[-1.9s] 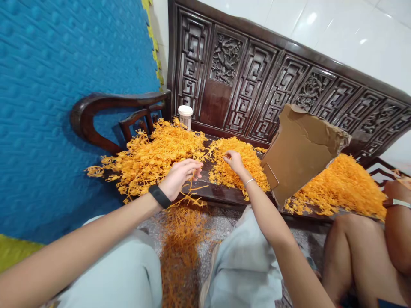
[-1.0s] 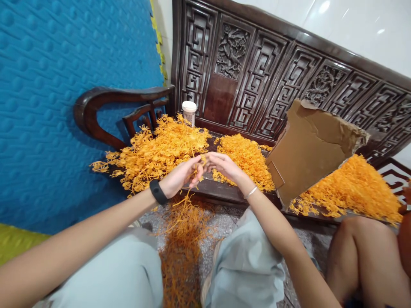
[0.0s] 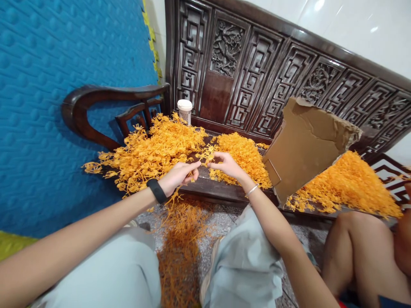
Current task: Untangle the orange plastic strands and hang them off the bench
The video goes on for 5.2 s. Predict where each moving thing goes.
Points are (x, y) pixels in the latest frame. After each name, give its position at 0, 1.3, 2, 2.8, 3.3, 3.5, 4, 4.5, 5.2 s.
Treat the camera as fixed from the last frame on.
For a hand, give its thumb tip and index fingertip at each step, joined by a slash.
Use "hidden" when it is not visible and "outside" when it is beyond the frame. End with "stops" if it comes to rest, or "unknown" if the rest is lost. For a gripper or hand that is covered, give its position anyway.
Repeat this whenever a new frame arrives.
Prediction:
orange plastic branching stem: (186, 180) (177, 187) (172, 183) (174, 184) (179, 186) (176, 193) (160, 191) (160, 190) (164, 190)
left hand: (202, 163)/(196, 180) (196, 174)/(191, 181) (188, 166)/(181, 178) (188, 168)/(181, 178) (192, 163)/(188, 171) (190, 165)/(185, 174) (172, 162)/(174, 162) (180, 168)/(174, 179) (181, 177)/(181, 182)
right hand: (207, 165)/(211, 165) (220, 159)/(218, 157) (190, 164)/(188, 166) (194, 165)/(196, 169) (196, 159)/(199, 164) (214, 154)/(214, 157) (221, 158)/(219, 154) (216, 163)/(213, 157) (187, 176)/(187, 178)

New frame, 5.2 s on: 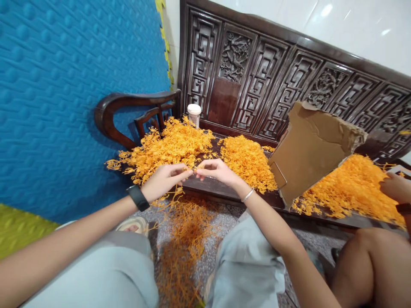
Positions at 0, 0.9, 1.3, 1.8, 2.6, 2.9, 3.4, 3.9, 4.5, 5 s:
orange plastic branching stem: (178, 184) (178, 183) (171, 202) (173, 201) (182, 203) (182, 203) (170, 221) (175, 209) (177, 198) (183, 205)
left hand: (193, 173)/(192, 178) (196, 174)/(193, 179) (194, 169)/(195, 173) (192, 161)/(191, 164) (194, 156)/(192, 158) (193, 155)/(193, 158) (199, 170)/(200, 177) (191, 162)/(193, 171) (193, 166)/(193, 169) (189, 155)/(192, 162)
right hand: (198, 173)/(197, 175) (200, 174)/(200, 180) (198, 164)/(203, 170) (195, 157)/(199, 163) (197, 151)/(200, 158) (196, 150)/(200, 157) (227, 145)/(227, 151) (227, 155)/(227, 156) (210, 175)/(208, 170) (176, 200)/(178, 205)

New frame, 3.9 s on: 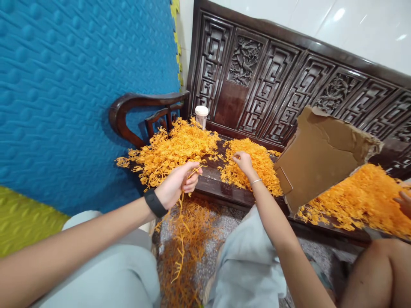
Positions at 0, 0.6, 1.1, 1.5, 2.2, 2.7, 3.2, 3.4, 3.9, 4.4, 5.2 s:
orange plastic branching stem: (182, 210) (184, 199) (189, 206) (204, 187) (215, 174) (220, 162) (221, 161) (223, 160) (223, 161) (261, 154) (221, 210)
left hand: (199, 164)/(201, 173) (201, 168)/(201, 171) (197, 157)/(200, 164) (204, 192)/(204, 178) (196, 182)/(198, 174) (194, 181)/(194, 179) (193, 182)/(199, 171) (194, 181)/(200, 170) (190, 184)/(197, 172) (176, 191)/(184, 179) (120, 222)/(132, 222)
right hand: (233, 157)/(232, 159) (216, 177)/(213, 172) (182, 201)/(183, 205) (209, 166)/(205, 170) (226, 155)/(219, 153) (234, 149)/(228, 148) (237, 146)/(232, 146) (238, 145)/(233, 144) (238, 148)/(233, 144) (253, 146)/(249, 144) (224, 211)/(216, 203)

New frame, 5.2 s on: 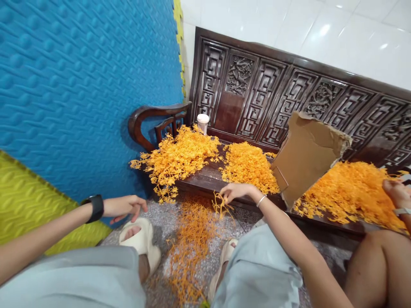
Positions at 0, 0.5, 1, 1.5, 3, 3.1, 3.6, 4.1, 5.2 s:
left hand: (137, 211)/(146, 213) (142, 205)/(152, 205) (165, 185)/(164, 176) (174, 179)/(179, 166) (186, 163)/(187, 157) (186, 164)/(187, 158) (186, 164)/(186, 161) (183, 158)/(183, 155) (199, 147)/(194, 146)
right hand: (225, 203)/(218, 198) (206, 182)/(203, 179) (181, 166)/(175, 164) (184, 165)/(177, 164) (188, 141)/(185, 130) (188, 141)/(185, 130) (193, 139)/(191, 128) (197, 143)/(197, 140) (229, 144)/(228, 137)

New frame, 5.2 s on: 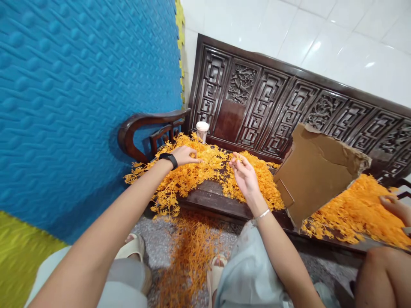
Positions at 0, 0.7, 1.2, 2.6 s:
leafy orange plastic strand: (218, 164) (208, 182) (205, 193) (228, 202)
left hand: (201, 160)/(195, 158) (185, 158)/(178, 158) unknown
right hand: (238, 161)/(237, 153) (224, 190)/(220, 193) (233, 207)/(228, 215) (250, 159)/(248, 169)

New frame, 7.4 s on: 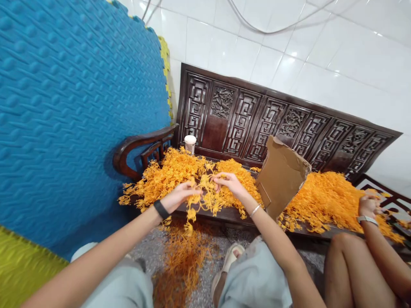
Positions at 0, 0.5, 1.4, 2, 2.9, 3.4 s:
leafy orange plastic strand: (203, 193) (205, 201) (202, 194) (200, 192) (185, 214) (181, 214)
right hand: (215, 182)/(212, 181) (226, 181)/(230, 182) (225, 177)/(233, 184) (227, 178)/(235, 183) (202, 204)/(198, 196) (192, 217)/(193, 213)

